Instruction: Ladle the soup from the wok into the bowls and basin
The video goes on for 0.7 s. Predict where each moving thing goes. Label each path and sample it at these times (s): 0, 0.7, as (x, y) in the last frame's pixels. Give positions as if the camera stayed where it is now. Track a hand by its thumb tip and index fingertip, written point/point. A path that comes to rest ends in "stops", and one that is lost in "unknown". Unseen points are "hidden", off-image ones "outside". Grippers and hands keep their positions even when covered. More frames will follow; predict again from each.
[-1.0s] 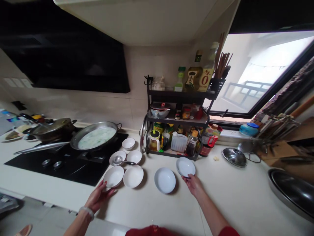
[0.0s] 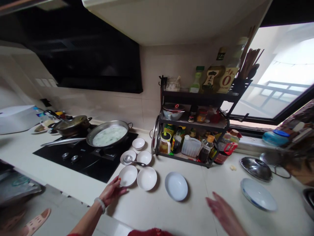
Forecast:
pale blue shallow bowl: (176, 186) (200, 186)
small white bowl: (128, 176) (156, 177)
left hand: (122, 180)/(120, 175) (152, 181)/(150, 175)
right hand: (204, 194)/(204, 193) (204, 195)/(207, 187)

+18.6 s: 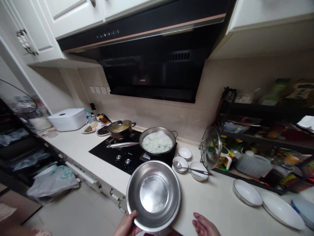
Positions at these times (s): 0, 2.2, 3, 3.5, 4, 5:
stainless steel basin: (154, 195) (158, 189) stops
metal ladle with dark handle: (189, 168) (176, 145) (168, 147) (169, 148) stops
left hand: (142, 210)/(139, 204) (147, 203)/(147, 197) (147, 205)/(145, 195) (147, 207)/(145, 195) (147, 209)/(144, 195) (148, 206)/(144, 194)
right hand: (198, 214)/(195, 213) (188, 149)/(185, 146) (179, 144)/(179, 144) (180, 145)/(181, 145) (181, 145)/(182, 145) (184, 145)/(184, 145)

